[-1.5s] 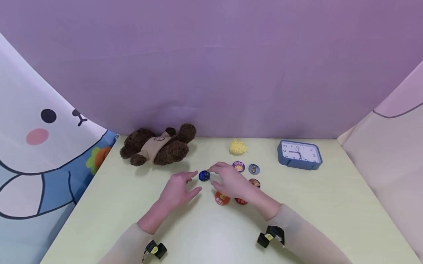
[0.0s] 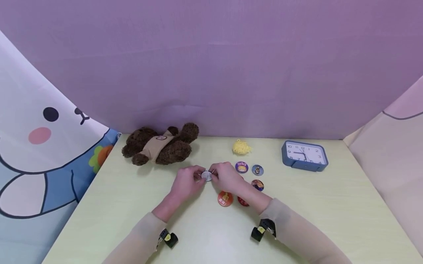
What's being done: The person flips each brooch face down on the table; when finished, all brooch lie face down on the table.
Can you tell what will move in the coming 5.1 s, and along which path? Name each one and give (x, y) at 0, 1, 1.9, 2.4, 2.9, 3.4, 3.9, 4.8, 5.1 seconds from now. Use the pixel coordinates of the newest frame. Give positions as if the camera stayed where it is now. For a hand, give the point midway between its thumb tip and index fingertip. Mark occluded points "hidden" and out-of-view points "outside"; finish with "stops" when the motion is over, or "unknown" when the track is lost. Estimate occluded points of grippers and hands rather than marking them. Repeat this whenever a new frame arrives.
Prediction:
left hand: (204, 174) (212, 173) (223, 170) (219, 168) (218, 168) (219, 168) (218, 172) (233, 167) (235, 168)
right hand: (208, 176) (229, 164) (225, 174) (226, 171) (225, 167) (224, 168) (222, 169) (244, 168) (245, 170)

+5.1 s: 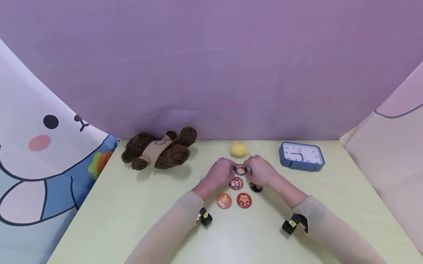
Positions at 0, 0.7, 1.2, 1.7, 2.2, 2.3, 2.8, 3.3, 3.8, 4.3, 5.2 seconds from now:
left hand: (234, 170) (232, 166) (232, 161) (235, 163) (235, 165) (235, 165) (235, 169) (235, 170) (247, 169) (250, 176) (252, 178)
right hand: (244, 171) (239, 171) (241, 164) (242, 161) (240, 165) (239, 166) (239, 170) (239, 171) (257, 168) (258, 173) (258, 177)

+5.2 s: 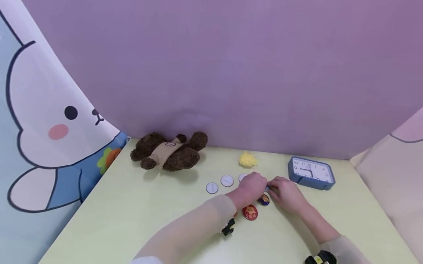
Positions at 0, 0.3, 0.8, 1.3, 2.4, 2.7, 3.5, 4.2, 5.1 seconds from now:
crimson brooch with white figure: (246, 193) (246, 193) (246, 193) (246, 193) (243, 193) (245, 184) (247, 181) (244, 188) (241, 192)
left hand: (259, 189) (259, 186) (262, 180) (257, 181) (238, 196) (239, 186) (243, 182) (241, 191) (237, 192)
right hand: (265, 188) (266, 186) (269, 180) (266, 180) (245, 196) (246, 187) (247, 181) (242, 190) (241, 194)

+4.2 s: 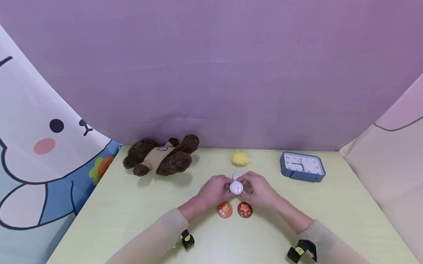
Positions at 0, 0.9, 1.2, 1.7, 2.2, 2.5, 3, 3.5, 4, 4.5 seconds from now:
orange round brooch: (225, 210) (225, 210) (225, 210) (225, 210) (223, 200) (224, 192) (226, 190) (224, 193) (222, 199) (220, 202)
left hand: (235, 190) (231, 192) (226, 196) (220, 211) (220, 200) (220, 192) (222, 192) (221, 195) (218, 200) (218, 205)
right hand: (236, 189) (235, 193) (230, 202) (226, 213) (226, 202) (227, 195) (228, 189) (224, 195) (221, 200) (220, 204)

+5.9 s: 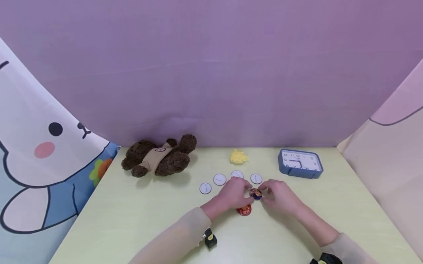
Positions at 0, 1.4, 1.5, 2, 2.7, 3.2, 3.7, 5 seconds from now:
navy and orange round brooch: (256, 194) (257, 184) (257, 185) (257, 190) (257, 195) (254, 193) (254, 193) hidden
red brooch with gold star: (244, 210) (244, 210) (244, 210) (244, 210) (244, 210) (244, 210) (243, 209) (242, 196)
left hand: (251, 194) (255, 185) (255, 186) (257, 192) (253, 195) (237, 199) (235, 210) (239, 196)
right hand: (260, 195) (261, 182) (260, 183) (259, 191) (259, 197) (250, 206) (246, 211) (245, 193)

